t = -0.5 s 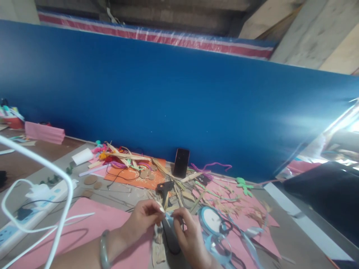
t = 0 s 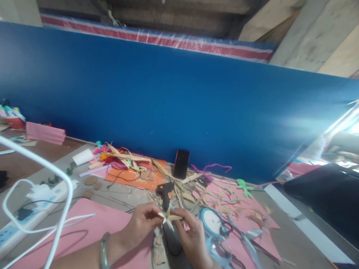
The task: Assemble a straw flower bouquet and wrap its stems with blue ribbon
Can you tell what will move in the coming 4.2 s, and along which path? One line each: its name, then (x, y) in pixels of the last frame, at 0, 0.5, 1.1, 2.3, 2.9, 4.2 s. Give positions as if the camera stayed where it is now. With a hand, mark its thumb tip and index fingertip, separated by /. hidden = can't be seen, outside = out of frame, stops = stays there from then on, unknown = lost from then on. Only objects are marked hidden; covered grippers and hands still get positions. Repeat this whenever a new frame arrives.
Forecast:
straw flower bouquet: (168, 217) (169, 215) (168, 209) (168, 210) (169, 208) (171, 211)
light blue ribbon: (171, 226) (171, 231) (175, 234) (174, 236) (169, 235) (177, 242)
left hand: (167, 219)/(163, 222) (168, 220)/(163, 221) (167, 218)/(165, 208) (169, 221)/(165, 220) (170, 218)/(169, 220) (168, 220)/(166, 224)
right hand: (175, 216)/(172, 213) (172, 213)/(171, 216) (169, 213)/(170, 219) (167, 218)/(168, 220) stops

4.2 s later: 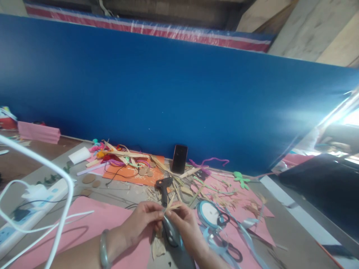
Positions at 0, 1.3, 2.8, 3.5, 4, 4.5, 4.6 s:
straw flower bouquet: (169, 205) (160, 195) (166, 249) (167, 258) (166, 259) (165, 257) (165, 255)
light blue ribbon: (176, 234) (185, 234) (184, 234) (178, 237) (175, 234) (188, 234) (188, 234)
black hot glue gun: (164, 185) (164, 185) (164, 185) (164, 185) (161, 185) (183, 171) (186, 177)
left hand: (167, 214)/(165, 218) (160, 200)/(155, 204) (165, 247)/(164, 243) (159, 257)/(162, 251) (156, 256)/(160, 248) stops
right hand: (168, 211)/(169, 212) (218, 198)/(216, 198) unknown

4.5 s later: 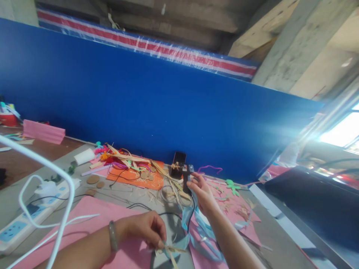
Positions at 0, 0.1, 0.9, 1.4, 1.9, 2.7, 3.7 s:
straw flower bouquet: (169, 250) (169, 249) (171, 225) (169, 205) (162, 192) (164, 189) (159, 188)
light blue ribbon: (189, 230) (189, 231) (182, 240) (177, 229) (178, 223) (176, 218) (172, 220)
black hot glue gun: (184, 175) (187, 180) (183, 188) (174, 192) (187, 189) (183, 190) (178, 200)
left hand: (162, 248)/(164, 244) (162, 247)/(164, 242) (166, 225)/(164, 222) (166, 204)/(162, 207) (159, 195)/(157, 198) (161, 195)/(158, 198) (157, 194)/(155, 196)
right hand: (188, 180)/(189, 173) (188, 186)/(188, 179) (181, 195)/(179, 194) (176, 203)/(174, 192) (184, 197)/(182, 196) (181, 198)/(180, 194) (178, 208)/(176, 199)

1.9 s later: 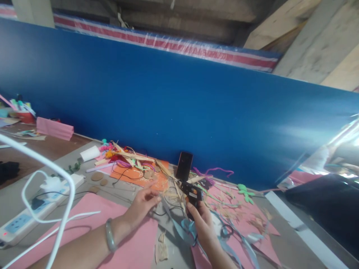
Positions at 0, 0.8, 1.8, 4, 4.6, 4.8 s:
straw flower bouquet: (165, 194) (167, 192) (162, 190) (162, 186) (163, 191) (162, 191)
light blue ribbon: (181, 230) (179, 225) (175, 226) (171, 221) (170, 227) (171, 228)
black hot glue gun: (192, 194) (188, 195) (182, 205) (181, 208) (180, 211) (179, 211)
right hand: (189, 202)/(187, 200) (185, 202)/(184, 198) (182, 213)/(181, 204) (184, 216)/(181, 206) (184, 218)/(179, 208) (184, 218)/(179, 209)

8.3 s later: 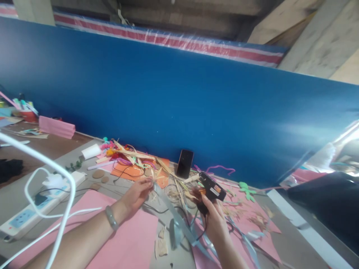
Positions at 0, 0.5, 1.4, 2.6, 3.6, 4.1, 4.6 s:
straw flower bouquet: (156, 180) (168, 211) (157, 179) (164, 189) stops
light blue ribbon: (181, 224) (172, 249) (179, 219) (171, 222) (167, 222) stops
black hot glue gun: (211, 189) (193, 193) (212, 188) hidden hidden hidden hidden
left hand: (154, 183)/(152, 183) (161, 217)/(161, 214) (153, 186)/(151, 185) (163, 196)/(158, 201) (164, 196)/(163, 198) stops
right hand: (203, 193)/(200, 190) (189, 201)/(182, 200) (208, 193)/(200, 187) unknown

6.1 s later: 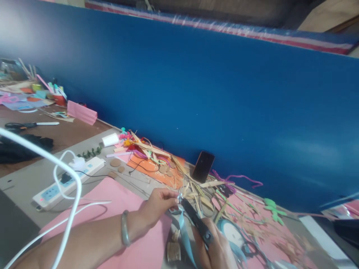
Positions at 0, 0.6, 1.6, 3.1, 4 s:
straw flower bouquet: (182, 192) (182, 192) (182, 192) (185, 194) (191, 207)
light blue ribbon: (185, 233) (184, 234) (184, 234) (198, 242) (191, 242)
black hot glue gun: (196, 221) (196, 221) (196, 221) (204, 200) (202, 200)
left hand: (183, 201)/(182, 200) (182, 202)/(182, 200) (184, 201)/(182, 200) (181, 202)/(179, 201) (190, 217)/(189, 218)
right hand: (196, 227)/(197, 231) (196, 228)/(196, 230) (195, 228)/(195, 230) (210, 210)/(209, 199) (191, 216)/(191, 218)

